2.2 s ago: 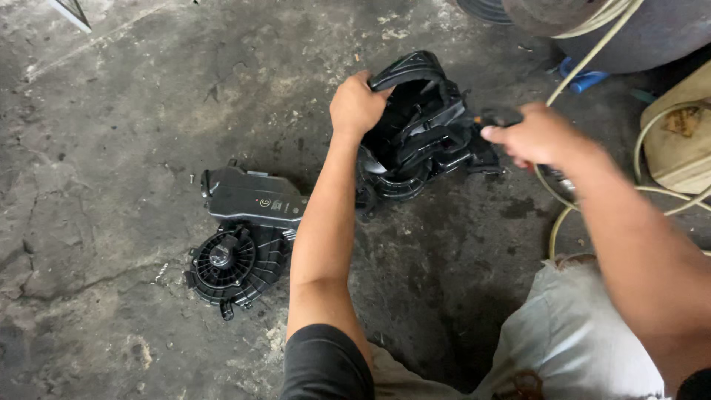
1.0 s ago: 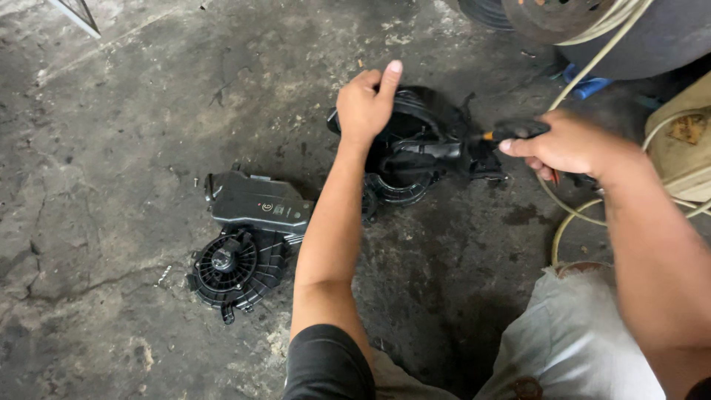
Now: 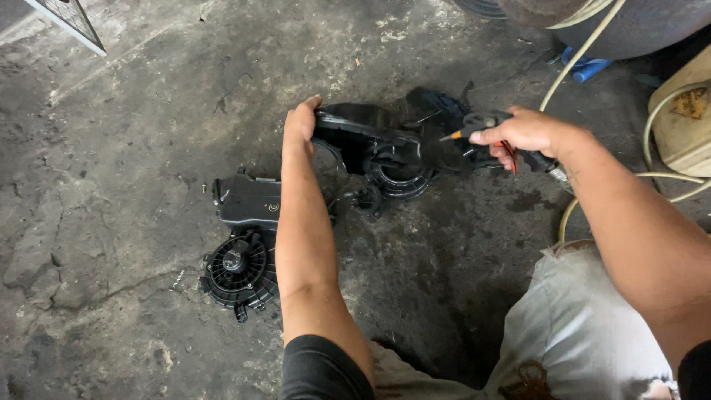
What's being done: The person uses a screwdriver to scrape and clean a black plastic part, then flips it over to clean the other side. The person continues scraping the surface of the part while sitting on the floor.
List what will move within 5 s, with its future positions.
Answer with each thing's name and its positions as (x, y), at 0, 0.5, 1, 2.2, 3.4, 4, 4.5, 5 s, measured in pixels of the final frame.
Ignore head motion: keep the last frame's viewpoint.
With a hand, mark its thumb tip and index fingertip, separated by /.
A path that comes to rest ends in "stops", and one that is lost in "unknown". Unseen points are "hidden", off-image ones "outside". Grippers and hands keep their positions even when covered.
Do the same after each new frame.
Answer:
black plastic housing cover: (378, 138) (378, 138) (387, 147) (389, 156) (376, 165) (383, 174) (390, 176) (378, 169)
black air blow gun with orange tip: (484, 123) (486, 123) (477, 126) (447, 121) (438, 132) (435, 126) (441, 128) (408, 176)
left hand: (317, 95)/(318, 107) (316, 95)/(310, 109) (337, 103)/(316, 90) (348, 113)/(318, 94) (335, 114)/(324, 105) (346, 128)/(347, 117) (370, 124)/(372, 114) (358, 123)/(360, 114)
right hand: (474, 138)/(495, 146) (477, 137)/(493, 148) (467, 143)/(490, 153) (439, 142)/(437, 145) (430, 152)/(437, 163) (427, 145)/(425, 150) (433, 147)/(440, 155) (403, 196)/(423, 200)

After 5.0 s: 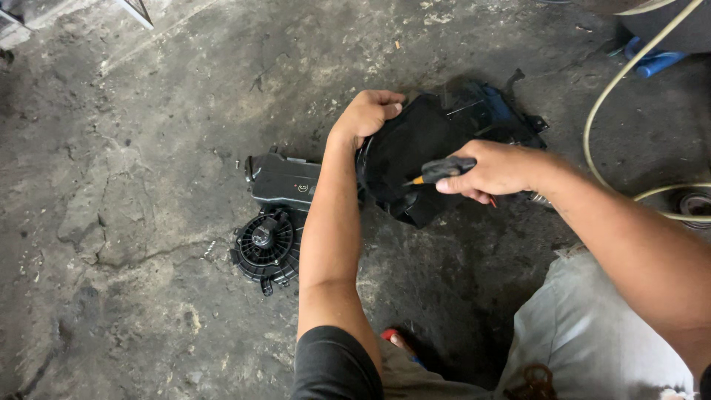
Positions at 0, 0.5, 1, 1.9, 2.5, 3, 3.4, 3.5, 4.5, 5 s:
black plastic housing cover: (416, 158) (409, 159) (409, 159) (403, 161) (393, 163) stops
black air blow gun with orange tip: (447, 169) (439, 178) (440, 189) (470, 141) (443, 149) (414, 171) (416, 159) (422, 152) (418, 154) (415, 162)
left hand: (399, 109)/(402, 100) (388, 112)/(392, 103) (384, 109)/(388, 102) (368, 115)/(359, 110) (361, 115)/(352, 116) (353, 111)/(354, 117) stops
right hand: (439, 189)/(460, 195) (432, 196)/(459, 202) (437, 207)/(459, 210) (461, 160)/(472, 167) (434, 164)/(442, 164) (405, 187)/(403, 173) (406, 177)/(410, 167) (410, 168)/(417, 161) (406, 168)/(414, 166) (404, 178)/(414, 179)

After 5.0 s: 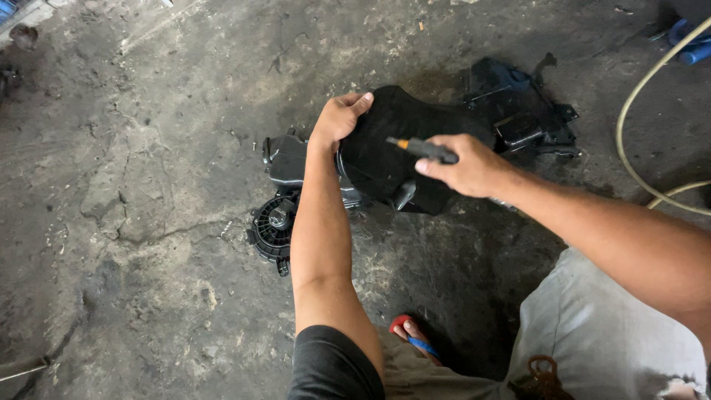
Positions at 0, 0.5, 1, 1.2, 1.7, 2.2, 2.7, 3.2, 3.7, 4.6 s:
black air blow gun with orange tip: (431, 150) (435, 148) (424, 168) (423, 172) (443, 137) (425, 170) (446, 135) (428, 170) (450, 133) (449, 131)
right hand: (419, 167)/(429, 167) (423, 162)/(435, 165) (415, 185)/(419, 179) (415, 188)/(415, 183) (428, 150)/(441, 154) (415, 185)/(419, 180) (432, 147)/(442, 146) (419, 186)/(425, 183) (436, 147)/(444, 145) (435, 146)/(447, 149)

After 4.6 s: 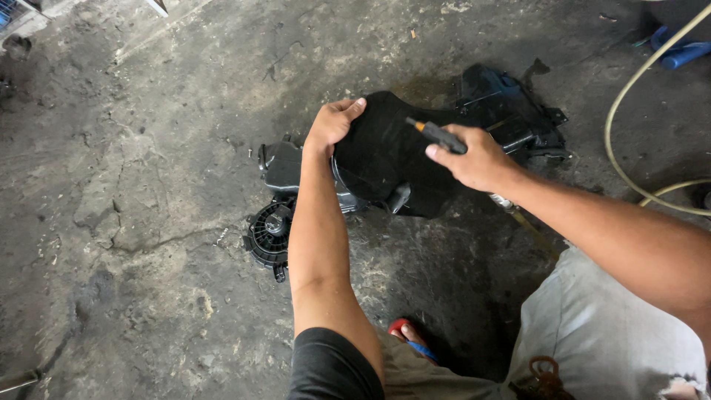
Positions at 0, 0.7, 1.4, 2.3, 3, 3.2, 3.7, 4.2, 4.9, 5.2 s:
black air blow gun with orange tip: (443, 137) (442, 139) (441, 139) (443, 152) (453, 140) (441, 158) (439, 161) (438, 167) (453, 145) (433, 180)
left hand: (362, 102)/(364, 107) (362, 102)/(364, 108) (362, 102)/(364, 108) (378, 98)/(378, 103) (367, 101)/(367, 105) stops
right hand: (430, 152)/(441, 155) (428, 153)/(436, 150) (426, 155)/(432, 154) (431, 166)/(446, 171) (438, 152)/(448, 151) (432, 173)/(443, 176) (430, 175)/(443, 179) (429, 181)/(441, 185) (439, 155)/(453, 157) (424, 195)/(431, 195)

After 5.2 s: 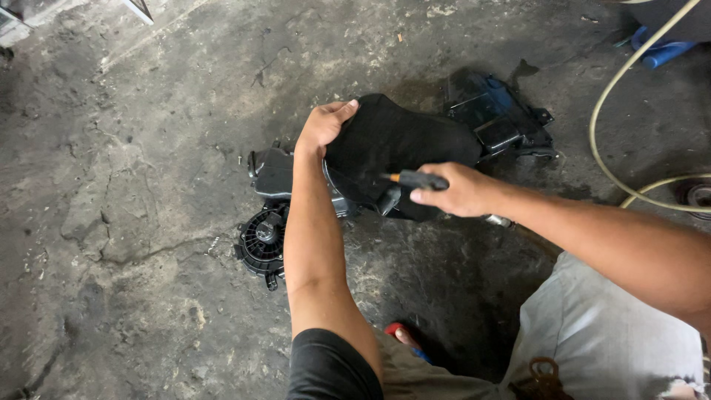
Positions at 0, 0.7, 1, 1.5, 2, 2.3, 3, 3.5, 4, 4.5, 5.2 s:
black air blow gun with orange tip: (422, 180) (437, 151) (419, 192) (440, 149) (422, 187) (438, 153) (422, 182) (446, 144) (426, 178) (446, 145) (439, 158)
right hand: (415, 196)/(421, 195) (424, 164)/(440, 167) (412, 206)/(416, 201) (428, 159)/(443, 160) (416, 201)/(422, 200) (426, 165)/(444, 169) (415, 199)/(425, 196) (431, 155)/(445, 157) (418, 194)/(428, 194) (432, 158)/(447, 161) (429, 171)/(443, 172)

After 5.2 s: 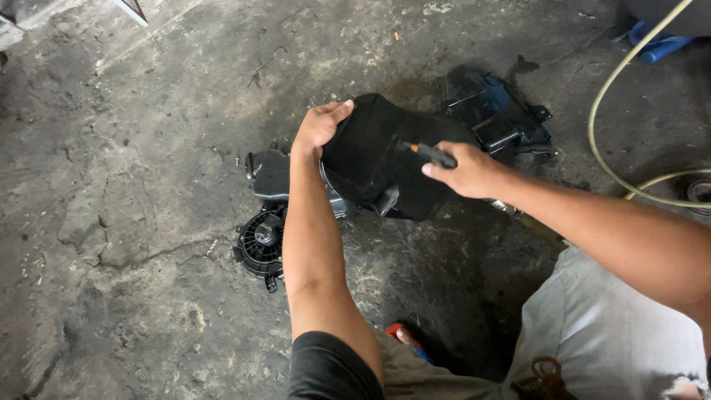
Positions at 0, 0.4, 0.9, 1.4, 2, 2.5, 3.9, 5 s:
black air blow gun with orange tip: (437, 156) (436, 155) (430, 166) (434, 162) (443, 146) (426, 185) (444, 154) (450, 141)
right hand: (426, 169)/(441, 170) (427, 169)/(438, 171) (422, 180)/(439, 182) (424, 177)/(435, 179) (432, 159)/(448, 161) (420, 201)/(423, 198) (434, 168)/(449, 171) (438, 153)/(451, 155)

